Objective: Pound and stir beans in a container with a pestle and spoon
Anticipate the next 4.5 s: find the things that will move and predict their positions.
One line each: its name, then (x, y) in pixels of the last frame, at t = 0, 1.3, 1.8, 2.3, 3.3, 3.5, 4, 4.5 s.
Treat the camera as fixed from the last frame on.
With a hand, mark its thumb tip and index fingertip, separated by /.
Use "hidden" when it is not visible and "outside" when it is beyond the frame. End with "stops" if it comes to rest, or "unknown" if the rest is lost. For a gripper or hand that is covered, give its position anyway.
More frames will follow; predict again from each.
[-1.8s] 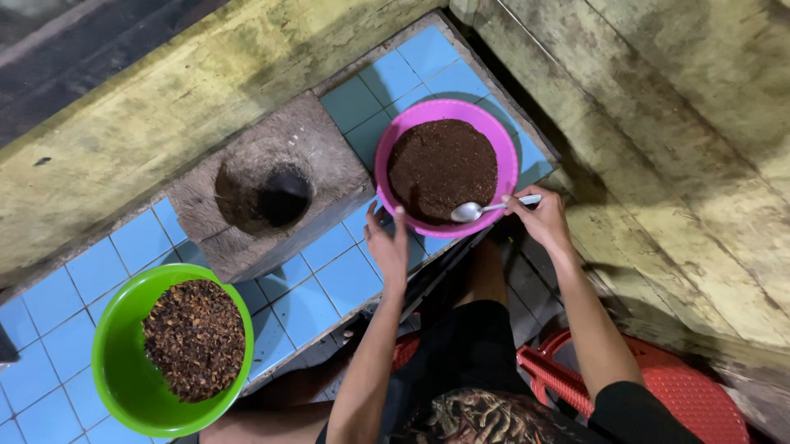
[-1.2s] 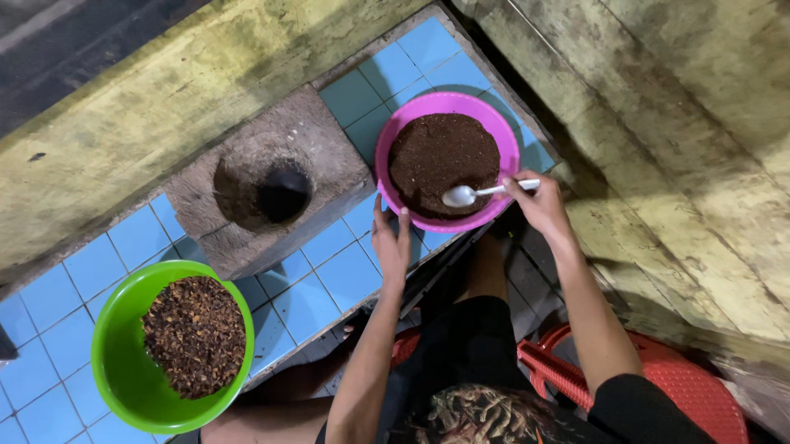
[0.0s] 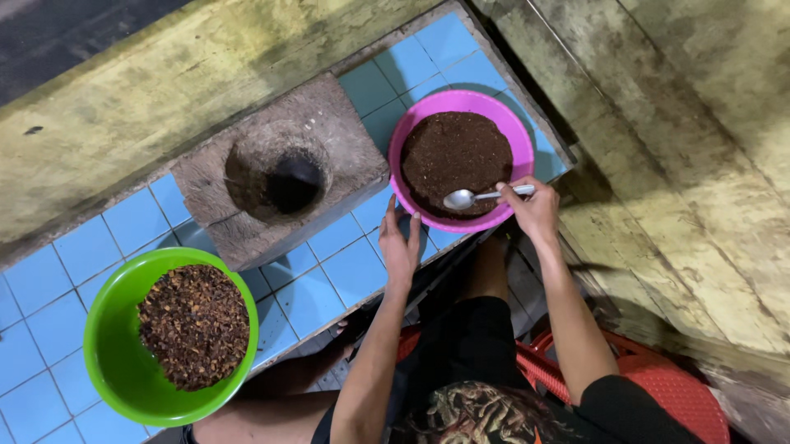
metal spoon: (486, 195) (487, 155) (501, 174) (476, 173) (226, 261) (224, 258) (216, 265) (217, 251)
left hand: (416, 214)/(393, 195) (417, 214)/(395, 196) (415, 214)/(396, 197) (348, 261)/(332, 242) (185, 342)/(172, 328) (193, 335)/(179, 319) (205, 326)/(194, 310) (211, 321)/(200, 304)
right hand: (499, 188)/(505, 189) (497, 149)/(503, 153) (510, 182)/(505, 178) (516, 183)/(494, 177) (257, 271)/(253, 263) (253, 274)/(254, 262) (228, 313)/(238, 262) (212, 287)/(234, 224)

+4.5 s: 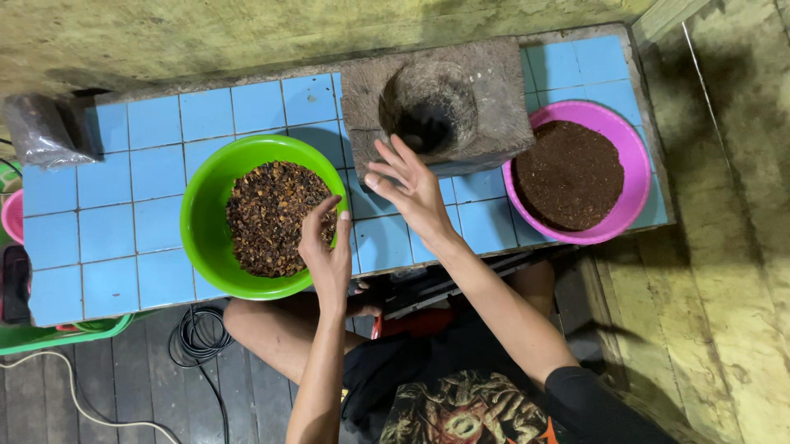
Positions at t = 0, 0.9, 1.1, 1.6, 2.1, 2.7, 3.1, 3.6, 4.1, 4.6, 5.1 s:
metal spoon: (393, 178) (434, 207) stops
rectangular block mortar: (434, 111) (434, 111) (434, 111) (433, 113) (433, 131) (434, 166) (440, 193) (444, 210) stops
left hand: (340, 212)/(334, 193) (339, 76)/(326, 55) (358, 78)/(347, 48) (355, 71)/(356, 61) (352, 91)/(353, 85) (350, 128)/(353, 115) (355, 158)/(356, 145) (359, 174)/(360, 160) stops
right hand: (365, 180)/(390, 137) (548, 40)/(541, 24) (495, 42)/(491, 29) (503, 51)/(496, 42) (500, 65)/(494, 53) (505, 101)/(500, 89) (512, 123)/(503, 113) (519, 133)/(504, 132) stops

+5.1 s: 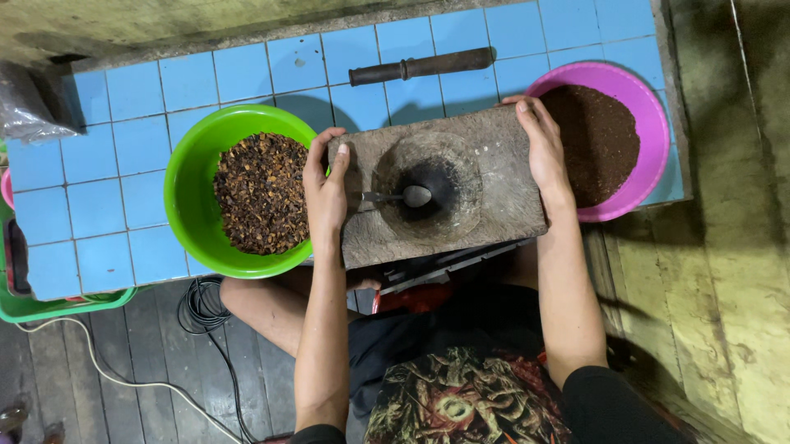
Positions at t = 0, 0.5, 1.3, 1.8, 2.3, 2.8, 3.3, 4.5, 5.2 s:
metal spoon: (388, 197) (388, 197) (388, 197) (388, 197) (388, 197) (388, 197) (388, 197) (388, 197) (407, 204)
left hand: (343, 147)/(342, 130) (343, 147)/(343, 130) (343, 147)/(342, 129) (343, 147)/(340, 127) (343, 148)/(339, 127) (343, 148)/(339, 126) (344, 149)/(340, 128) (345, 149)/(338, 126) (381, 198)/(359, 210)
right hand: (520, 103)/(504, 102) (522, 104)/(504, 102) (523, 102)/(505, 103) (523, 104)/(505, 102) (522, 103)/(504, 102) (522, 104)/(504, 101) (522, 105)/(503, 102) (519, 107)/(504, 103) (464, 180)/(474, 149)

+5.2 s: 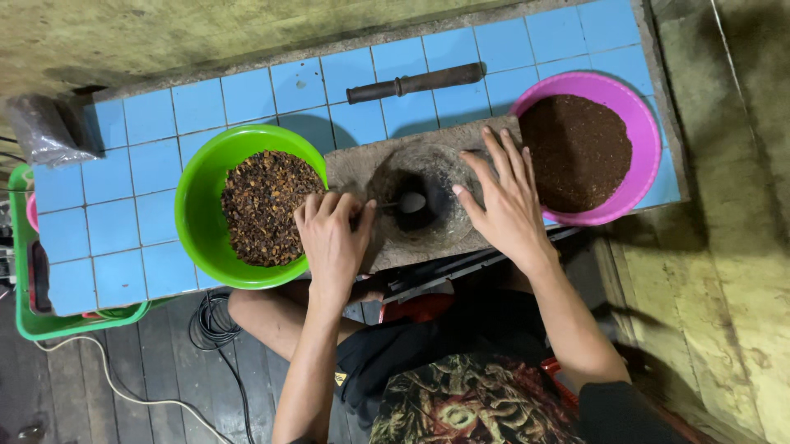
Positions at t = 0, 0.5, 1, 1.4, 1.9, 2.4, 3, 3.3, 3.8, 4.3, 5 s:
metal spoon: (388, 205) (392, 199) (397, 194) (388, 192) (249, 189) (251, 211) (262, 225) (265, 220) (273, 216) (259, 212) (247, 210)
left hand: (377, 207)/(356, 218) (404, 210)/(401, 210) (403, 199)/(410, 196) (384, 199)/(391, 199) (213, 205)/(219, 199) (224, 221)/(233, 223) (240, 229)/(249, 234) (243, 219)/(248, 223) (245, 216)/(252, 227) (227, 215)/(239, 218) (215, 214)/(226, 218)

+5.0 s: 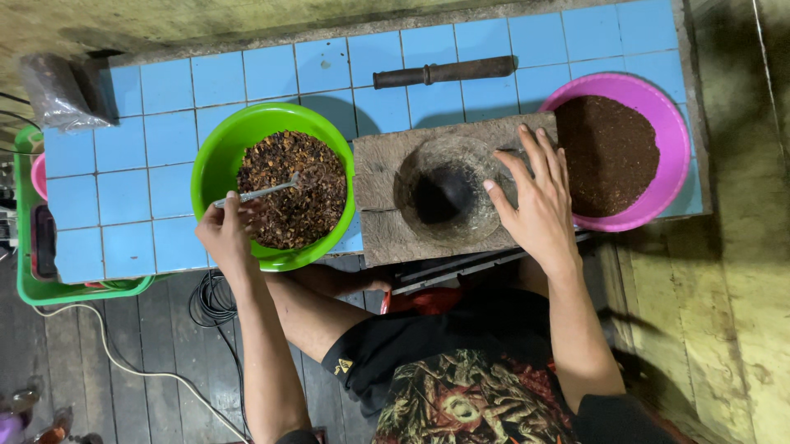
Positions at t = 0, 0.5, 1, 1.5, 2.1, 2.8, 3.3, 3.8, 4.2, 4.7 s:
metal spoon: (265, 191) (281, 184) (393, 182) (416, 183) (414, 180) (289, 167) (278, 211) (278, 208) (263, 193) (245, 181)
left hand: (234, 193)/(244, 198) (236, 182)/(254, 189) (352, 173)/(367, 191) (401, 184)/(400, 195) (400, 189)/(402, 191) (260, 175)/(270, 179) (255, 212)/(262, 226) (250, 208)/(258, 214) (230, 199)/(240, 205) (211, 189)/(224, 196)

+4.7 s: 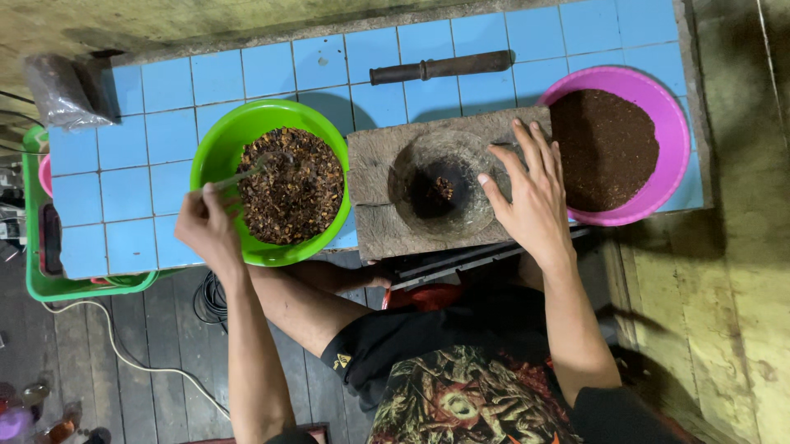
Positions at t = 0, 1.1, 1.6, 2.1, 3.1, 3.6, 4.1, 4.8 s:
metal spoon: (242, 176) (252, 191) (246, 188) (254, 186) (404, 174) (282, 159) (278, 194) (264, 198)
left hand: (208, 184)/(221, 191) (225, 194)/(234, 196) (216, 193)/(227, 199) (220, 188)/(232, 197) (380, 190)/(385, 188) (233, 190)/(249, 183) (257, 199)/(264, 203) (238, 202)/(249, 209)

